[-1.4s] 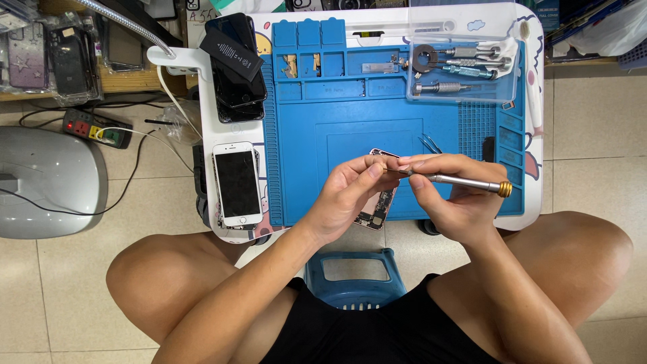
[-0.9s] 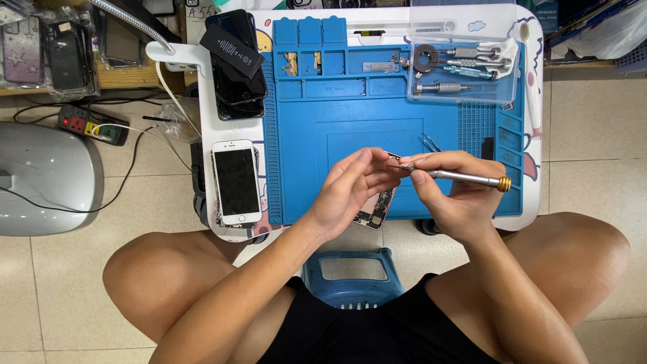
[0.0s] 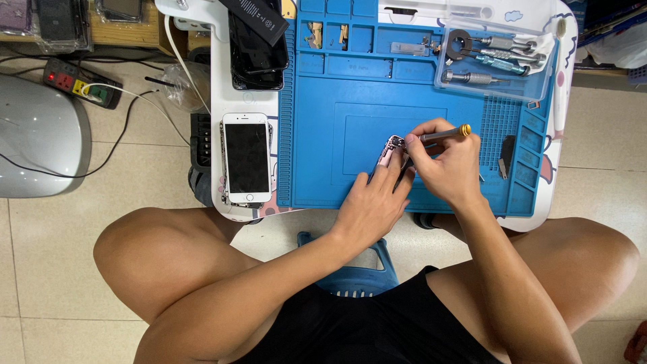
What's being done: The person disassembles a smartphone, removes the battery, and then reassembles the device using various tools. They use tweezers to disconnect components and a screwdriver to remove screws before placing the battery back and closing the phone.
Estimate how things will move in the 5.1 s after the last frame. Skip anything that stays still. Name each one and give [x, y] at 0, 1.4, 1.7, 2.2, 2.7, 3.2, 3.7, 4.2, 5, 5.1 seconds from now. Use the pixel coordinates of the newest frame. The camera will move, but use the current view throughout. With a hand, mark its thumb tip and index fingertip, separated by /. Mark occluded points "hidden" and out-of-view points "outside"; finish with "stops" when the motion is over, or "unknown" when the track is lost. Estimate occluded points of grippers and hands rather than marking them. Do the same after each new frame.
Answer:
silver screwdriver with gold cap: [440, 135] [419, 126] [417, 131] hidden hidden hidden hidden hidden [494, 79] [528, 59]
right hand: [412, 135]/[413, 138] [401, 132]/[426, 101] [415, 123]/[414, 115] [410, 132]/[404, 123] [399, 131]/[398, 126] [399, 129]/[418, 137] [398, 131]/[401, 129] [402, 133]/[403, 130] [509, 77]/[507, 66] [533, 63]/[534, 45]

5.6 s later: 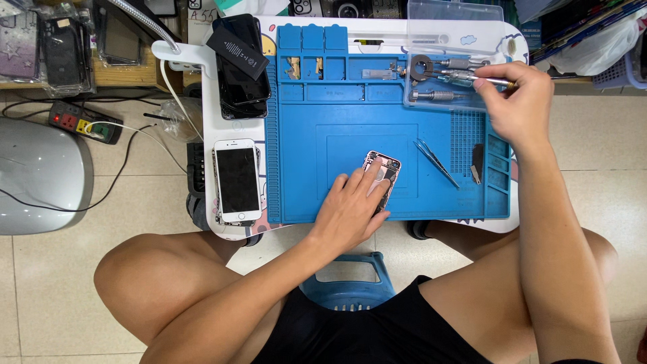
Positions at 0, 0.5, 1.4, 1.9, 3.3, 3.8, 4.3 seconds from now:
silver screwdriver with gold cap: [484, 80] [492, 68] hidden hidden [439, 103] stops
left hand: [387, 212]/[386, 180] [373, 234]/[380, 171] [375, 232]/[371, 165] [376, 230]/[370, 156] [377, 232]/[366, 160] [377, 232]/[367, 158] [374, 236]/[369, 166]
right hand: [478, 78]/[475, 73] [478, 68]/[475, 68] [428, 113]/[429, 105] [415, 123]/[416, 119] [377, 153]/[379, 156] [383, 152]/[383, 147] [316, 90]/[313, 89]

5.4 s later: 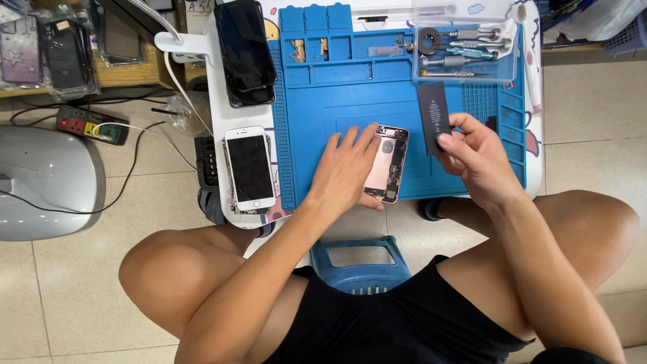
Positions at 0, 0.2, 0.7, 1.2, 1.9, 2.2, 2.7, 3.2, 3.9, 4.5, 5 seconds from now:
opened rose-gold iPhone body: [384, 165] [386, 164] [388, 162] [375, 157] stops
black phone battery: [435, 118] [442, 128] [438, 136] [398, 159] [370, 160] stops
left hand: [379, 213]/[378, 138] [376, 208]/[390, 127] [371, 207]/[393, 127] [377, 201]/[366, 152] [374, 198]/[360, 143] [375, 200]/[360, 144] [377, 200]/[374, 146] [378, 199]/[378, 157] [377, 198]/[376, 159] [378, 198]/[375, 159] [379, 197]/[376, 165]
right hand: [441, 139]/[438, 129] [441, 151]/[443, 140] [431, 157]/[438, 146] [401, 178]/[411, 177] [376, 172]/[383, 170] [378, 167]/[385, 174] [379, 166]/[387, 173] [387, 160]/[397, 160] [384, 165]/[395, 160] [386, 165]/[395, 161] [391, 165]/[399, 163]

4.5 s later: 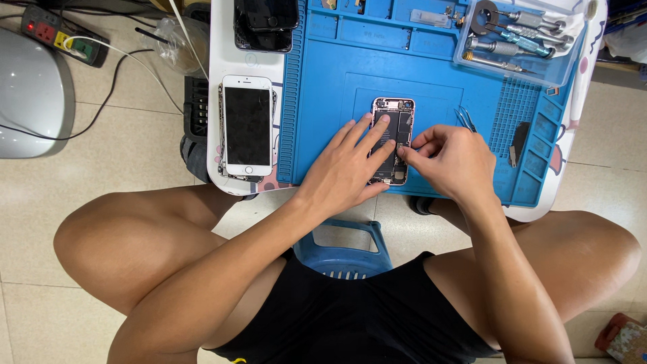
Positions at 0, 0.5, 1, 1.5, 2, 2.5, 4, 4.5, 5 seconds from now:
opened rose-gold iPhone body: [391, 142] [391, 142] [391, 142] [391, 142] [391, 142] [393, 143] [407, 95] [411, 111] [404, 107]
left hand: [385, 188]/[392, 144] [386, 187]/[392, 151] [388, 187]/[394, 153] [388, 186]/[391, 148] [391, 185]/[380, 139] [404, 177]/[389, 130] [378, 50]/[447, 50] [394, 61]/[447, 83] [420, 100]/[398, 66]
right hand: [404, 154]/[414, 151] [409, 154]/[417, 154] [412, 150]/[413, 155] [405, 152]/[415, 151] [405, 147]/[412, 153] [401, 143]/[414, 158] [383, 197]/[382, 128] [438, 116]/[463, 54] [415, 131]/[406, 95]

